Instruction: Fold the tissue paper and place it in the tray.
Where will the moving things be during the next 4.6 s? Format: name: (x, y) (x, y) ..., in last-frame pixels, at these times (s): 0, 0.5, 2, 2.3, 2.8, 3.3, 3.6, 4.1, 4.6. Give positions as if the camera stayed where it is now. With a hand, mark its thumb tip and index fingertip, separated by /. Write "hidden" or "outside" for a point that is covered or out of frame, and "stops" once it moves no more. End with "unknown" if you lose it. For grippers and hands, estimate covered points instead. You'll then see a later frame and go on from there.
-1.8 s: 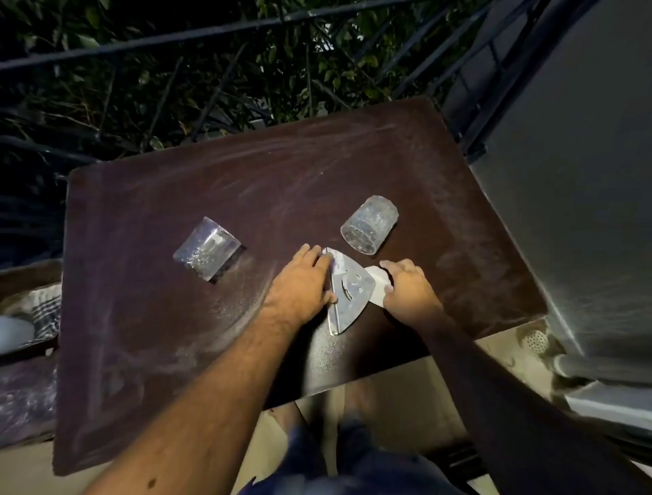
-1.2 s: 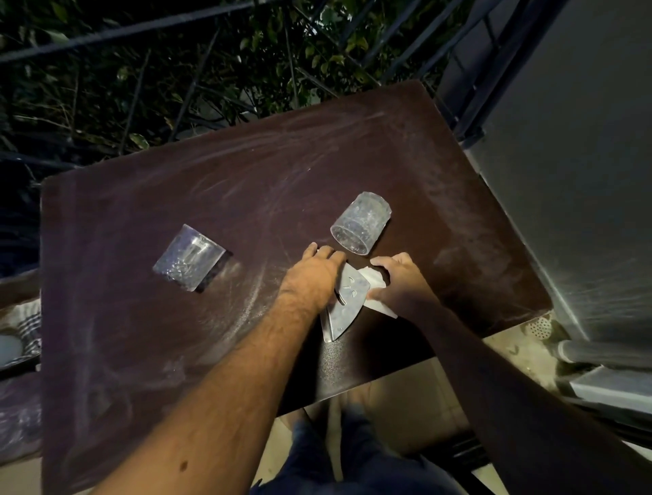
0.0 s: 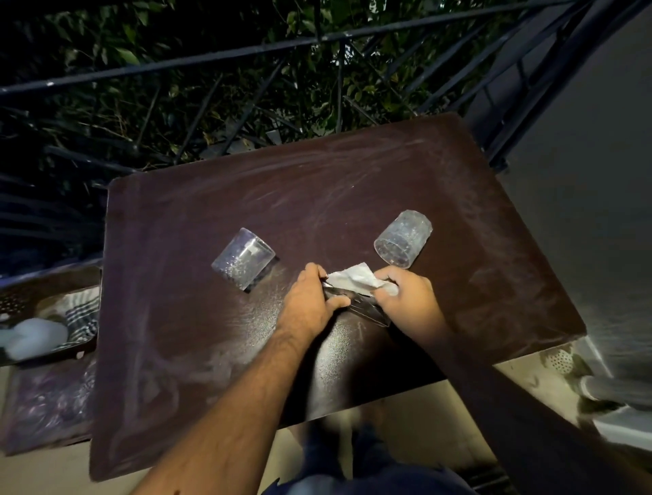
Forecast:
white tissue paper: (359, 280) (358, 290) (352, 302) (344, 298) (272, 270) (175, 273) (116, 288) (26, 340) (18, 379)
metal napkin holder: (361, 306) (351, 304) (351, 307) (343, 304) (272, 278) (176, 281) (118, 295) (30, 346) (23, 382)
left hand: (347, 300)/(326, 278) (336, 285)/(342, 285) (319, 313)/(323, 273) (317, 303)/(324, 285) (239, 286)/(245, 260) (137, 291)/(146, 264) (81, 307)/(89, 280) outside outside
right hand: (381, 292)/(370, 285) (375, 305)/(366, 294) (375, 319)/(374, 282) (362, 312)/(354, 294) (292, 283)/(282, 266) (191, 286)/(184, 271) (129, 301)/(121, 283) (30, 351)/(26, 330) (30, 383)/(30, 363)

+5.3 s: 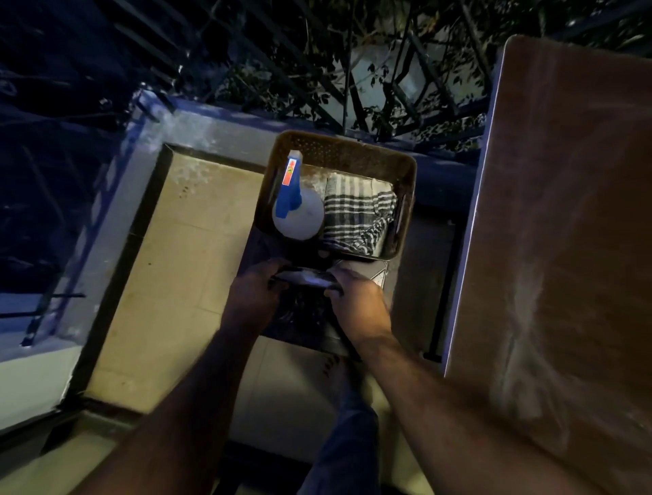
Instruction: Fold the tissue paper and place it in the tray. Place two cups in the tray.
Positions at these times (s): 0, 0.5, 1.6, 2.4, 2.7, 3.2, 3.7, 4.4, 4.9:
white tissue paper: (305, 278) (306, 275) (320, 270) stops
metal napkin holder: (305, 282) (306, 279) (324, 275) stops
left hand: (282, 283)/(288, 263) (283, 277)/(289, 257) (300, 296)/(291, 253) (548, 290)/(492, 219) outside outside outside outside outside
right hand: (331, 294)/(327, 270) (334, 292)/(331, 266) (350, 281)/(360, 269) outside outside outside outside outside outside

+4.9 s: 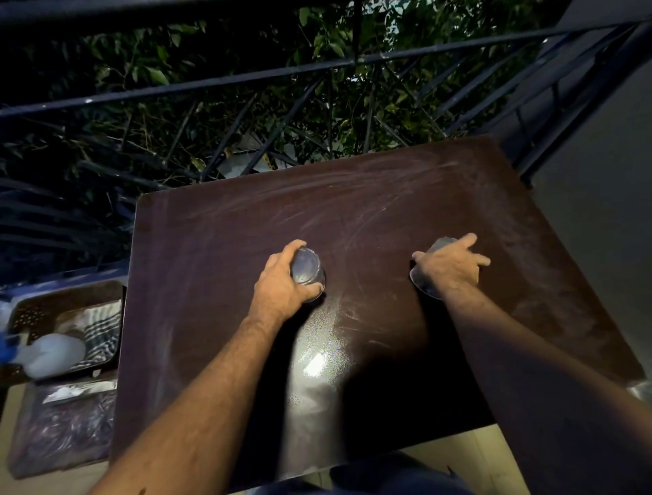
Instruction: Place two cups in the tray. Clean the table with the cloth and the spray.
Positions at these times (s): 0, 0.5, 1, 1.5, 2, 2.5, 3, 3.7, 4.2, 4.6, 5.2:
clear glass cup: (307, 270) (307, 271) (306, 270) (286, 270) (149, 297) outside outside outside (26, 433) (29, 431) (21, 433)
clear glass cup: (432, 267) (406, 245) (394, 260) (372, 255) (244, 263) (113, 296) (34, 360) (74, 421) (90, 415) stops
left hand: (322, 289)/(305, 244) (322, 289)/(305, 244) (325, 291)/(297, 235) (312, 285)/(278, 253) (173, 314)/(127, 282) (4, 375)/outside outside (7, 454)/outside (40, 443)/(17, 419) (43, 446)/(24, 414) (22, 362)/(0, 336)
right hand: (414, 261)/(470, 244) (381, 251)/(430, 223) (368, 278)/(404, 239) (347, 277)/(379, 233) (211, 290)/(241, 239) (70, 327)/(103, 274) outside/(14, 342) (49, 442)/(61, 404) (68, 438)/(93, 394) (73, 440)/(96, 392) (69, 352)/(82, 315)

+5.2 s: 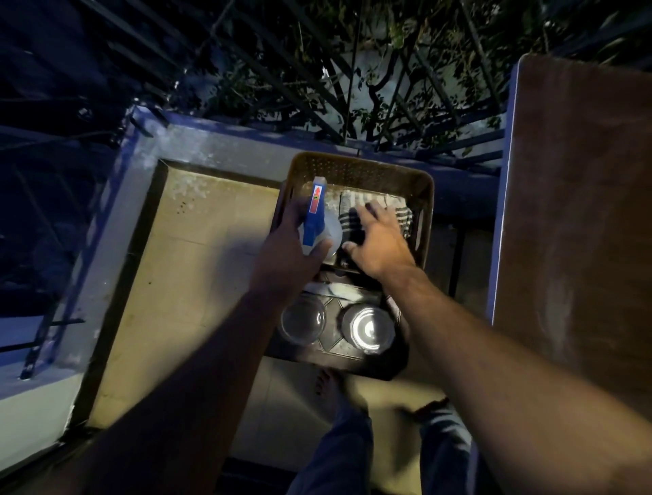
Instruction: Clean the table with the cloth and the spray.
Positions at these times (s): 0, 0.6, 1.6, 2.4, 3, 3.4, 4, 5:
spray bottle with blue nozzle: (319, 227) (316, 225) (613, 314) outside outside outside outside outside
black and white checked cloth: (376, 218) (378, 215) outside outside outside outside outside outside
left hand: (329, 241)/(309, 196) (326, 223)/(323, 210) outside outside outside outside outside outside
right hand: (347, 242)/(362, 199) (352, 241)/(365, 208) outside outside outside outside outside outside

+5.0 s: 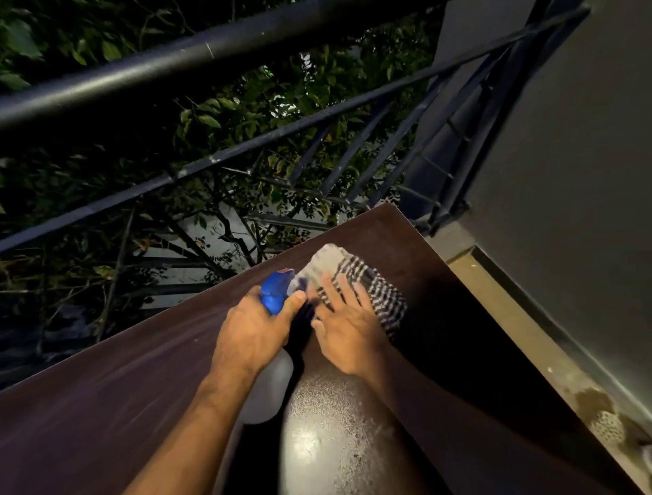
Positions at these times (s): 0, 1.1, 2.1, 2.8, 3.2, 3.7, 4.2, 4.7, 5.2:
spray bottle with blue nozzle: (267, 355) (223, 397) (185, 441) (156, 460) outside outside outside outside outside
black and white checked cloth: (351, 289) (357, 273) (331, 298) (254, 313) (224, 363) (193, 407) (162, 356) (153, 406) (56, 438)
left hand: (299, 289)/(278, 315) (256, 326)/(236, 342) (210, 360)/(198, 382) (179, 379)/(168, 393) (149, 410)/(152, 432) (53, 437)/(66, 461) outside/(42, 490) outside outside
right hand: (313, 327)/(315, 296) (328, 274)/(333, 240) (307, 312)/(303, 281) (226, 326)/(221, 295) (205, 383)/(188, 354) (165, 442)/(153, 411) (126, 370)/(124, 334) (123, 429)/(122, 387) (16, 480)/(17, 444)

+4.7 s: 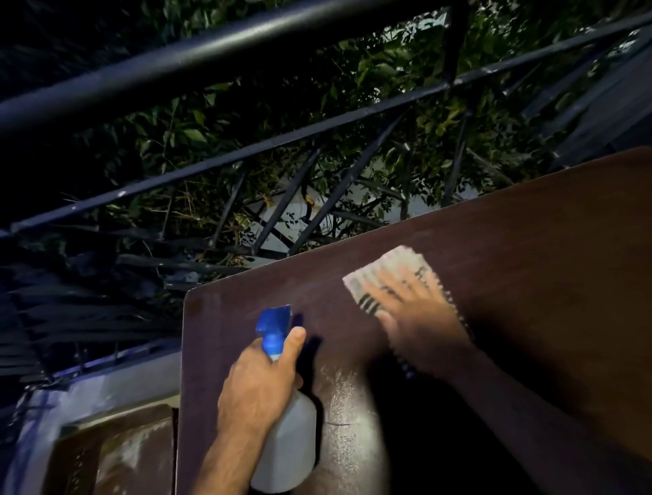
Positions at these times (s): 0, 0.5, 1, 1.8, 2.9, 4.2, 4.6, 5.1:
spray bottle with blue nozzle: (281, 404) (270, 419) (267, 419) (216, 453) (170, 487) outside outside outside
black and white checked cloth: (405, 300) (312, 312) (367, 274) (267, 311) (222, 353) (246, 338) (226, 425) (248, 409)
left hand: (295, 323)/(290, 361) (282, 336)/(272, 365) (269, 333)/(271, 374) (210, 369)/(211, 387) (162, 400)/(168, 414) outside outside outside
right hand: (382, 313)/(368, 280) (290, 334)/(278, 310) (341, 277)/(331, 244) (245, 327)/(229, 299) (201, 375)/(188, 348) (218, 350)/(208, 317) (205, 460)/(189, 433) (223, 431)/(219, 388)

